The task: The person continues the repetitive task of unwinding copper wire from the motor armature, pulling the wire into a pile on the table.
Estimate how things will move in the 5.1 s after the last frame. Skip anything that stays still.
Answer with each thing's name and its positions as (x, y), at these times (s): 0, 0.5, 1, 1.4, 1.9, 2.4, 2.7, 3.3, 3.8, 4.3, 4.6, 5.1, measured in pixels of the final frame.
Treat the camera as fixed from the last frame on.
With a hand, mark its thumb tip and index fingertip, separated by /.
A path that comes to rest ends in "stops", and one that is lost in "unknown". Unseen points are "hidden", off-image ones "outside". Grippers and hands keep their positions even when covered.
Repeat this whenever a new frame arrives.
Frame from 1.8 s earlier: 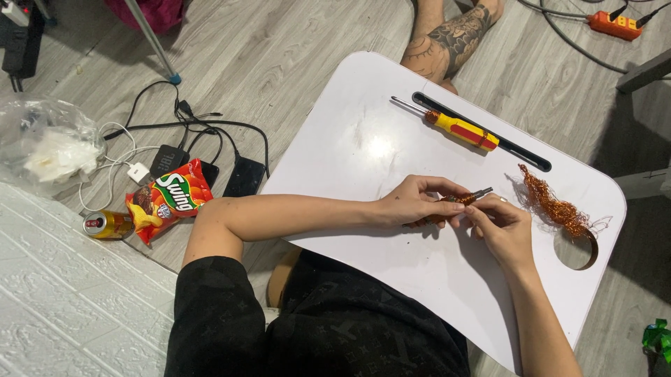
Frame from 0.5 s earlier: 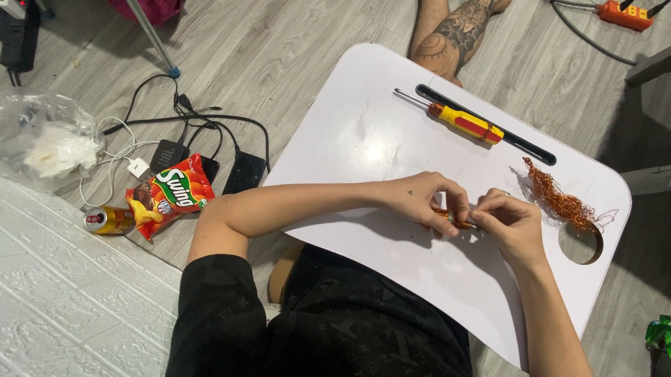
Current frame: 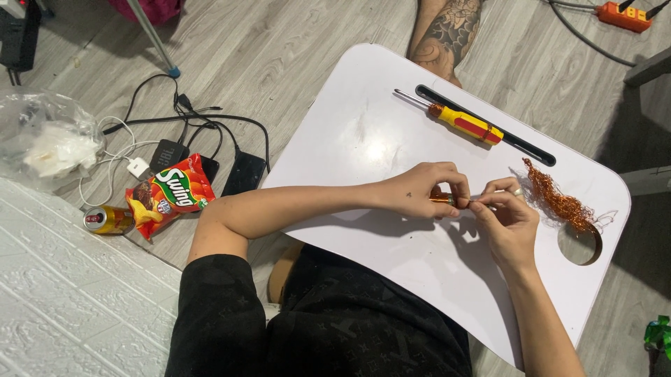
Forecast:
copper-wound motor armature: (447, 200) (443, 207) (445, 186) (454, 180) (448, 220) (442, 200) (441, 199) (426, 163) (415, 137) (406, 122) (397, 108) (423, 119)
thin copper wire strand: hidden hidden hidden hidden hidden hidden hidden (446, 198) (457, 191) (449, 201) (461, 192) (468, 191)
left hand: (458, 213)/(463, 204) (447, 222)/(455, 215) (455, 201)/(458, 192) (468, 190)/(471, 183) (465, 227)/(473, 218) (465, 185)/(474, 178) (466, 178)/(474, 173) (440, 130)/(438, 125) (418, 102)/(414, 100) (407, 86)/(400, 89) (394, 73)/(387, 76) (441, 85)/(434, 82)
right hand: (473, 201)/(476, 201) (466, 216)/(473, 222) (466, 209)/(466, 207) (469, 205)/(468, 202) (470, 218)/(473, 211) (467, 209)/(462, 217) (476, 209)/(470, 226) (441, 240)/(432, 241) (505, 245)/(493, 263) (528, 260)/(506, 267) (506, 257)/(485, 264) (540, 195)/(556, 162)

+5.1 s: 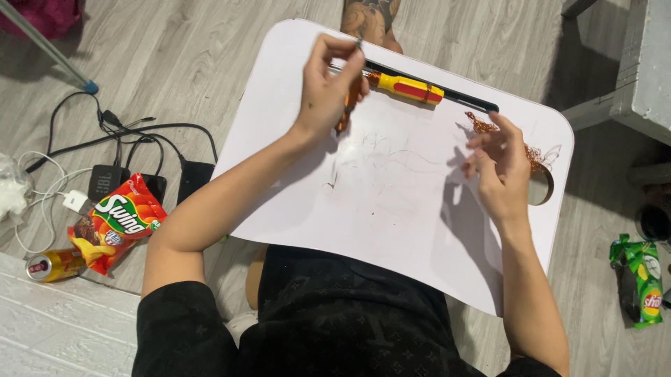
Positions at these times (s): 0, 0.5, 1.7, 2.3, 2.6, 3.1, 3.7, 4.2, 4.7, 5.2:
copper-wound motor armature: (350, 94) (384, 142) (401, 192) (397, 194) (394, 185) (396, 158) (389, 200) (392, 205) (385, 197) (390, 206)
thin copper wire strand: (414, 159) hidden hidden (414, 237) (404, 227) (419, 183) (409, 210) (401, 231) (372, 232) (383, 240)
left hand: (360, 54)/(353, 52) (399, 139)/(398, 129) (413, 209)/(423, 189) (406, 210)/(419, 172) (405, 202)/(411, 181) (405, 167)/(412, 151) (406, 216)/(417, 197) (401, 217)/(407, 202) (409, 201)/(404, 190) (394, 217)/(404, 200)
right hand: (482, 151)/(491, 115) (425, 206)/(427, 185) (416, 175)/(423, 171) (426, 169)/(455, 188) (427, 171)/(457, 198) (421, 192)/(433, 204) (418, 195)/(418, 202) (419, 181)/(424, 184) (409, 194)/(413, 199) (416, 196)/(420, 200)

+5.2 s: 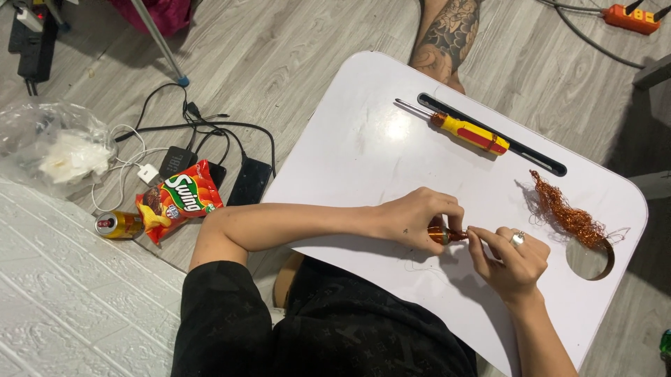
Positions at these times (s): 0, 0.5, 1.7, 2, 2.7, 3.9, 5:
copper-wound motor armature: (440, 235) (452, 210) (465, 199) (467, 209) (467, 182) (470, 204) (473, 182)
thin copper wire strand: (428, 266) hidden (464, 254) hidden hidden hidden (504, 212)
left hand: (442, 246)/(455, 232) (453, 212)/(464, 210) (468, 206)/(487, 194) (473, 220)/(488, 208) (476, 194)/(491, 178) (477, 220)/(495, 211) (480, 183)/(492, 185)
right hand: (470, 230)/(472, 235) (475, 225)/(471, 228) (474, 215)/(474, 219) (485, 204)/(496, 209) (493, 209)/(489, 210) (511, 201)/(530, 223) (502, 209)/(504, 217)

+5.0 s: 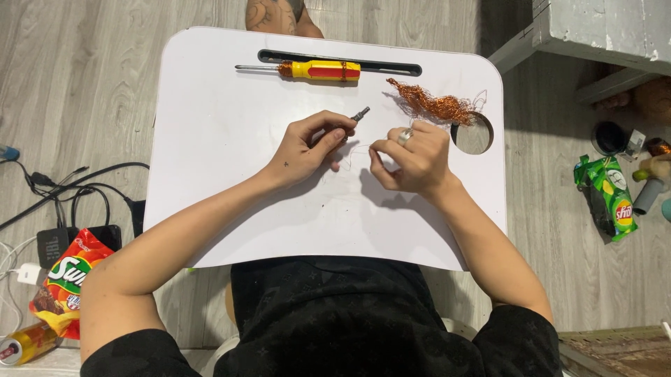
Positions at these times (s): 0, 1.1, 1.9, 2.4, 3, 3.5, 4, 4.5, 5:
copper-wound motor armature: (335, 132) (332, 136) (338, 151) (324, 126) (328, 129) stops
thin copper wire strand: (359, 157) (353, 164) (346, 167) (340, 169) (344, 179) stops
left hand: (342, 131)/(355, 126) (345, 152)/(350, 123) (349, 164)/(359, 141) (336, 118)/(343, 112) (341, 130)/(348, 115) (343, 132)/(352, 118) stops
right hand: (370, 148)/(377, 154) (363, 144)/(361, 141) (366, 134)/(393, 149) (358, 144)/(358, 151) (360, 145)/(365, 133) unknown

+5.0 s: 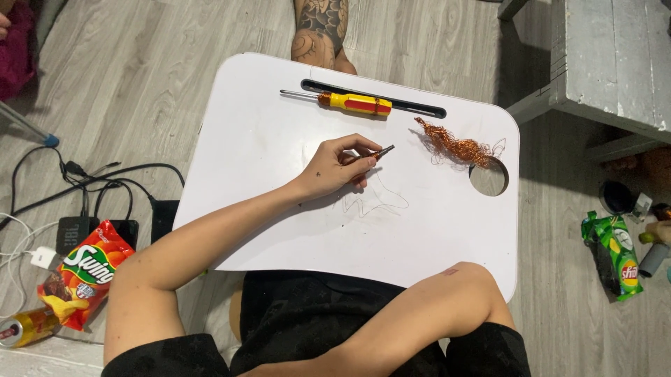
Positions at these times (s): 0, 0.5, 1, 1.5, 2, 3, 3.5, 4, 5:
copper-wound motor armature: (359, 159) (357, 161) (355, 161) (357, 159) (359, 169) (369, 194) (366, 194) (366, 201) (351, 154)
thin copper wire strand: (380, 204) (380, 204) (373, 194) hidden hidden hidden hidden hidden (378, 172)
left hand: (372, 163)/(380, 153) (369, 157)/(377, 148) (362, 149)/(369, 140) (370, 161)/(375, 150) (369, 181)/(379, 154) (373, 193)/(382, 187) (372, 209)/(376, 181) (368, 217)/(376, 197) (362, 157)/(362, 155)

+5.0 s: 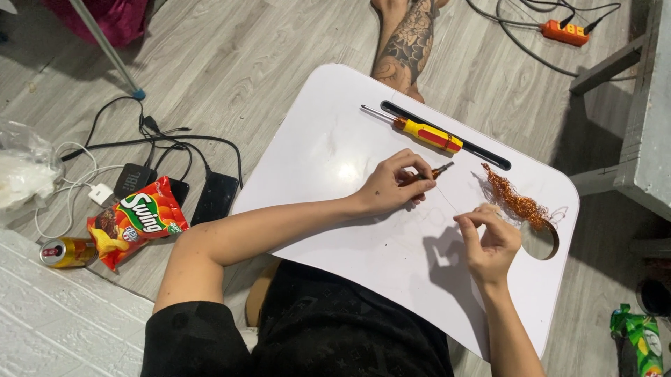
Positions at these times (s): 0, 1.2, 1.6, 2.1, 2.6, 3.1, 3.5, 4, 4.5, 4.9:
copper-wound motor armature: (421, 177) (431, 191) (431, 218) (429, 211) (428, 181) (431, 217) (426, 222) (423, 219) (422, 198) (421, 194)
thin copper wire strand: (447, 201) (434, 224) (437, 216) (441, 206) (444, 195) hidden hidden hidden (454, 190) (452, 189)
left hand: (432, 183)/(432, 181) (438, 207)/(443, 179) (429, 235)/(454, 174) (436, 227)/(443, 210) (433, 181)/(440, 181) (433, 223)/(453, 187) (432, 232)/(450, 213) (431, 227)/(440, 215) (435, 184)/(437, 179) (432, 175)/(438, 171)
right hand: (460, 216)/(456, 219) (453, 204)/(452, 207) (452, 201)/(460, 209) (453, 203)/(484, 230) (453, 205)/(458, 214) (453, 201)/(472, 221) (451, 208)/(478, 228) (447, 207)/(479, 230) (469, 200)/(472, 210) (465, 198)/(466, 210)

